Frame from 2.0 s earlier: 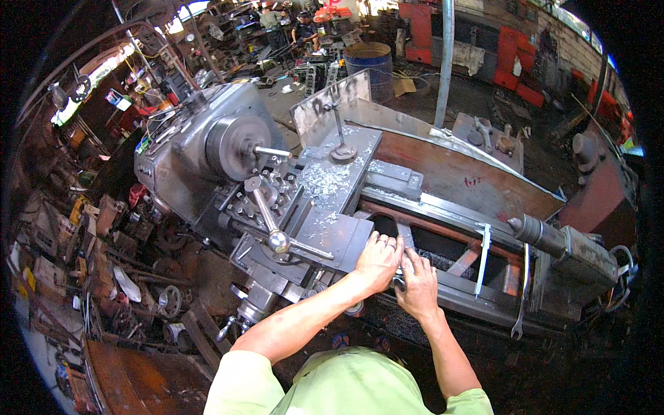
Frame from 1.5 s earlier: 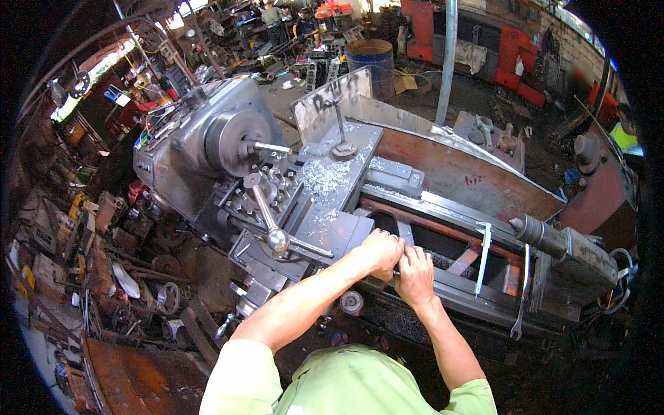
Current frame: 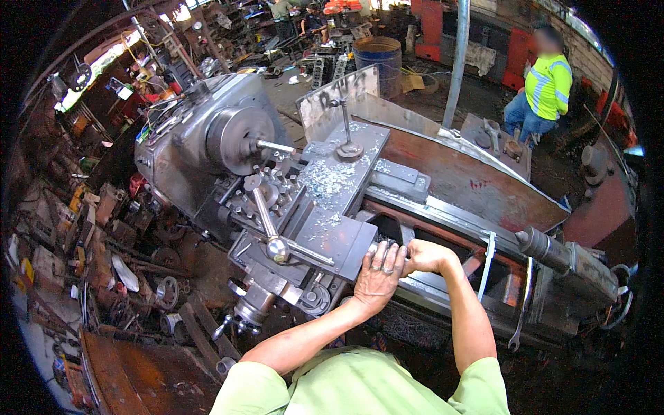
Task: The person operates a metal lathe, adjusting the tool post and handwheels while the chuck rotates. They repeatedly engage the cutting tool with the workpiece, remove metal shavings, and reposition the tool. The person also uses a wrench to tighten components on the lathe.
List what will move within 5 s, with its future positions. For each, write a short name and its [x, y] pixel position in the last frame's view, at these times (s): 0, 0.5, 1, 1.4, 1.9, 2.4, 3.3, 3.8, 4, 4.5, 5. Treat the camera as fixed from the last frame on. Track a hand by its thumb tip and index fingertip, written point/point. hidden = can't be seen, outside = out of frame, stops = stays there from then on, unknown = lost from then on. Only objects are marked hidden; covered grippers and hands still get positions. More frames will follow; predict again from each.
left hand: [393, 272]/[401, 247] [397, 267]/[402, 242] [393, 269]/[403, 240] [385, 279]/[401, 245] [384, 282]/[394, 256] [392, 275]/[410, 241] [392, 272]/[398, 249] [395, 265]/[401, 241] [395, 264]/[401, 240] [386, 272]/[400, 242] [383, 274]/[398, 249]
right hand: [402, 276]/[412, 270] [401, 273]/[400, 272] [405, 270]/[411, 251] [399, 282]/[404, 263] [398, 272]/[404, 258] [394, 269]/[403, 266] [396, 261]/[398, 263] [398, 257]/[400, 259] [401, 267]/[407, 250] [398, 281]/[403, 257] [402, 279]/[401, 262]

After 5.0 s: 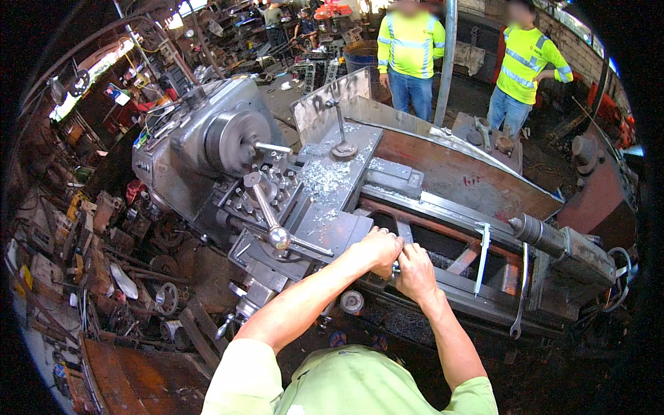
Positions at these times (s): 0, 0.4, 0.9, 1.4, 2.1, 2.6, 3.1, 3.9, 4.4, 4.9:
small metal lathe feed handwheel: [395, 265] [397, 262] [397, 257] [398, 252] [399, 250] [401, 262] [398, 264] stops
left hand: [381, 268]/[396, 243] [390, 273]/[397, 239] [388, 281]/[392, 248] [390, 265]/[397, 240] [393, 258]/[397, 233] [383, 268]/[396, 237] [383, 273]/[391, 248] [390, 267]/[400, 234] [388, 271]/[392, 246] [391, 261]/[397, 237]
right hand: [401, 272]/[399, 255] [401, 269]/[399, 255] [400, 267]/[398, 257] [398, 265]/[401, 265] [398, 259]/[398, 259] [400, 271]/[404, 251] [394, 265]/[401, 249] [391, 260]/[399, 258] [393, 253]/[398, 259] [395, 251]/[394, 252]

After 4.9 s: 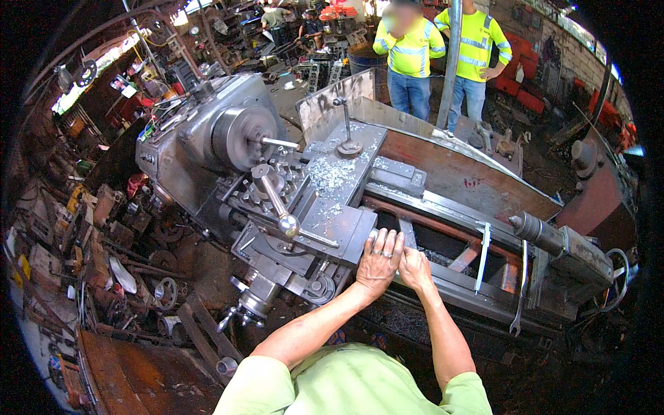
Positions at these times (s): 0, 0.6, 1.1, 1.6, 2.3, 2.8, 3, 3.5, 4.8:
small metal lathe feed handwheel: [397, 258] [401, 260] [399, 262] [398, 260] [399, 255] [400, 248] [400, 247] [403, 246] [398, 258]
left hand: [394, 257]/[401, 233] [395, 253]/[401, 229] [386, 262]/[398, 235] [384, 263]/[396, 240] [390, 277]/[392, 243] [392, 261]/[398, 235] [393, 258]/[400, 234] [394, 254]/[400, 228] [384, 269]/[392, 246]
right hand: [398, 247]/[397, 249] [400, 253]/[405, 239] [399, 271]/[402, 246] [401, 266]/[401, 252] [401, 261]/[400, 252] [399, 260]/[408, 258] [399, 260]/[406, 259] [399, 257]/[400, 259] [396, 261]/[400, 245]

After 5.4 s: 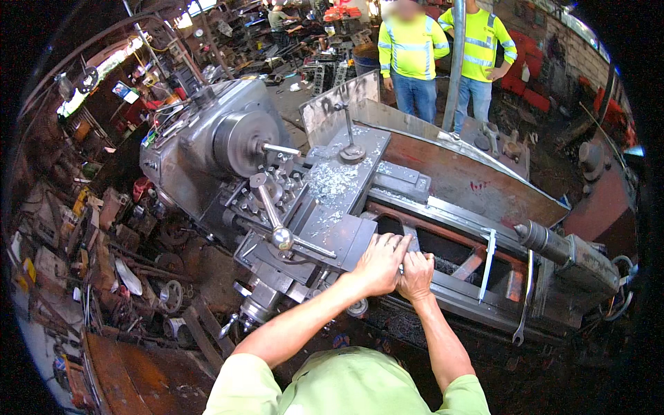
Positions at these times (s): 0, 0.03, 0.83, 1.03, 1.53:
right hand: [393, 264]/[402, 260] [393, 263]/[402, 261] [396, 253]/[396, 255] [395, 251]/[395, 256] [399, 261]/[405, 243]

